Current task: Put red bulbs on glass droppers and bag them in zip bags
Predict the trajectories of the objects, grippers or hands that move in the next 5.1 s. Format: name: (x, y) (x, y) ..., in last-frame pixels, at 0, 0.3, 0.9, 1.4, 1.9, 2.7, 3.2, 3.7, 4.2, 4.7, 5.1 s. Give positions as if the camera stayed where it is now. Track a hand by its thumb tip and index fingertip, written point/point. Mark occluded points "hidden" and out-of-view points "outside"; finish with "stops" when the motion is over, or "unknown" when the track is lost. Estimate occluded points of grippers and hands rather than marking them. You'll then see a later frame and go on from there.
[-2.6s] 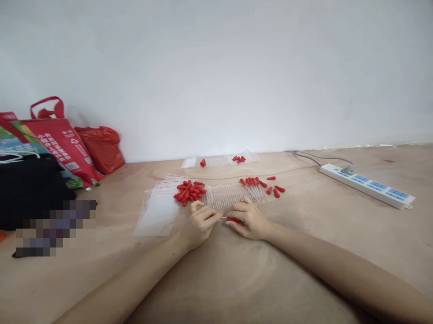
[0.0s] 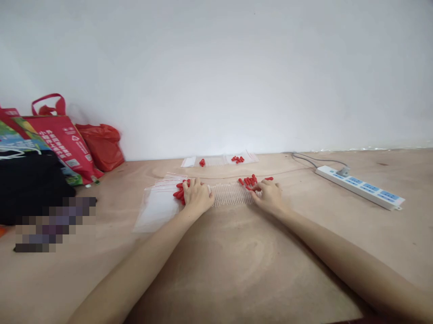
red rubber bulb: (252, 188) (242, 200) (244, 199) (231, 207) (230, 210) (232, 216) (232, 216) (232, 216) (234, 213) (246, 179) (259, 174)
clear glass dropper tube: hidden hidden (219, 192) (219, 209) (220, 211) (222, 215) (222, 216) (221, 217) (221, 215) (234, 197) (263, 188)
left hand: (211, 191)/(207, 193) (212, 189)/(208, 190) (218, 196)/(217, 200) (212, 210)/(216, 211) (214, 211)/(219, 212) (216, 214)/(222, 215) (216, 216)/(222, 217) (217, 216)/(223, 218) (217, 214)/(218, 216) (217, 214)/(222, 208) (216, 211)/(219, 215)
right hand: (253, 191)/(254, 192) (244, 202)/(247, 205) (246, 202)/(241, 197) (234, 210)/(229, 209) (230, 214)/(224, 212) (229, 220)/(225, 218) (228, 221)/(224, 220) (225, 221)/(224, 220) (228, 218)/(228, 217) (245, 178)/(242, 175) (258, 174)/(259, 174)

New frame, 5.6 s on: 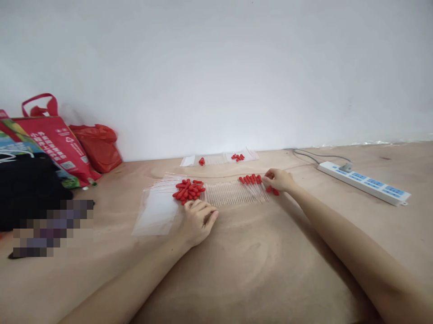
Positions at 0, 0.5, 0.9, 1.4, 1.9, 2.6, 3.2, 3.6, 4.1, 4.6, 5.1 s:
red rubber bulb: (269, 189) hidden hidden hidden (266, 181) (231, 209) (231, 211) (233, 213) (237, 214) (234, 216) (248, 181)
clear glass dropper tube: hidden hidden hidden hidden (217, 182) (218, 208) (220, 210) (222, 213) (223, 214) (222, 217) (229, 192)
left hand: (215, 212)/(218, 215) (209, 195)/(207, 195) (209, 190)/(204, 190) (207, 190)/(204, 186) (214, 187)/(210, 187) (208, 209)/(214, 209) (209, 211)/(217, 211) (211, 214)/(221, 213) (212, 215)/(223, 214) (215, 217)/(224, 216) (216, 214)/(220, 200)
right hand: (263, 177)/(266, 178) (266, 187)/(274, 192) (269, 187)/(272, 191) (271, 183)/(272, 188) (260, 183)/(259, 185) (232, 212)/(225, 210) (230, 214)/(225, 212) (230, 215)/(227, 216) (229, 219)/(227, 218) (227, 221)/(225, 219) (245, 180)/(243, 175)

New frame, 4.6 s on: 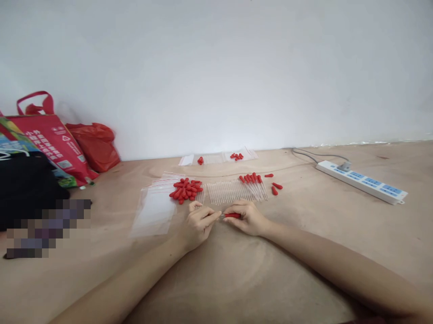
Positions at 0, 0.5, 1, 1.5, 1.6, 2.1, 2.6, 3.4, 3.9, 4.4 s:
red rubber bulb: (232, 215) (246, 180) (260, 170) (259, 178) stops
clear glass dropper tube: (220, 216) (227, 191) (263, 186) hidden hidden hidden hidden hidden hidden hidden
red rubber bulb: (275, 191) (275, 191) (275, 191) (275, 191) (275, 191) (270, 184) (269, 184) (233, 204) (232, 205) (232, 209)
clear glass dropper tube: hidden hidden hidden hidden hidden hidden hidden (215, 202) (219, 206) (221, 210)
left hand: (214, 216)/(222, 216) (215, 213)/(218, 200) (214, 213)/(216, 213) (213, 213)/(215, 214) (214, 213)/(215, 214) (213, 213)/(215, 214) (214, 210)/(217, 211) (208, 207)/(213, 203) (210, 209)/(216, 206) (208, 212)/(218, 212)
right hand: (225, 220)/(223, 219) (243, 179)/(242, 174) (257, 174)/(259, 173) (271, 184)/(277, 188) (271, 188)/(277, 191) (270, 190)/(270, 193) (259, 183)/(264, 187) (229, 208)/(229, 205) (229, 209)/(226, 208) (231, 211)/(226, 211)

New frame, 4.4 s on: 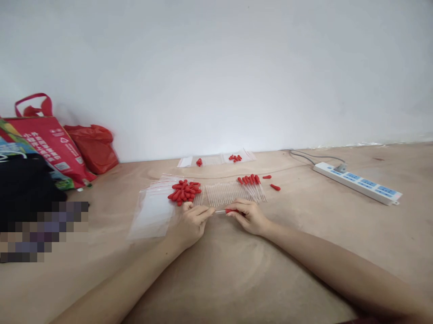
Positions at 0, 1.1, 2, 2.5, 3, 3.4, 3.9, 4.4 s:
red rubber bulb: (230, 211) (231, 217) (256, 171) (257, 178) (257, 178) hidden hidden hidden
clear glass dropper tube: (219, 212) (219, 218) (260, 186) hidden hidden hidden hidden hidden
red rubber bulb: (267, 177) (267, 177) (267, 177) (267, 177) (269, 170) (243, 193) (242, 193) (231, 203)
clear glass dropper tube: hidden hidden hidden hidden hidden hidden (213, 185) (217, 206)
left hand: (207, 213)/(216, 213) (211, 218)/(219, 219) (213, 213)/(217, 209) (213, 214)/(214, 212) (208, 198)/(205, 199) (209, 190)/(201, 191) (211, 187)/(209, 189) (209, 207)/(212, 209)
right hand: (229, 213)/(224, 213) (226, 222)/(222, 220) (254, 175)/(253, 170) (267, 175)/(266, 173) (268, 173)/(268, 170) (243, 195)/(238, 188) (241, 198)/(235, 195) (232, 207)/(225, 203)

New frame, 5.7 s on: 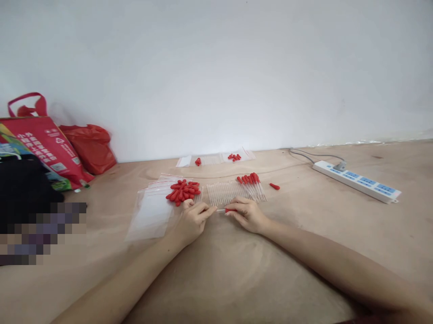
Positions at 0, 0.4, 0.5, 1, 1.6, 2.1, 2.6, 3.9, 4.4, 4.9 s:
red rubber bulb: (229, 210) (231, 213) (231, 215) (230, 214) (243, 168) (251, 175) hidden hidden hidden hidden
clear glass dropper tube: (219, 211) (220, 212) (220, 214) (219, 214) (243, 191) (258, 189) hidden hidden hidden hidden
red rubber bulb: (275, 186) (275, 186) (275, 186) (275, 186) (275, 186) (274, 185) (273, 184) (262, 178) hidden hidden
left hand: (204, 212)/(219, 210) (204, 213)/(218, 212) (204, 214)/(218, 213) (209, 214)/(219, 214) (214, 212)/(218, 199) (214, 211)/(218, 211) (214, 211)/(215, 212) stops
right hand: (229, 213)/(223, 213) (228, 218)/(222, 215) (228, 218)/(222, 216) (225, 219)/(221, 217) (241, 174)/(238, 168) (248, 177)/(248, 172) (273, 185)/(277, 183) (260, 191)/(259, 192) (251, 181)/(255, 183) (248, 177)/(253, 184)

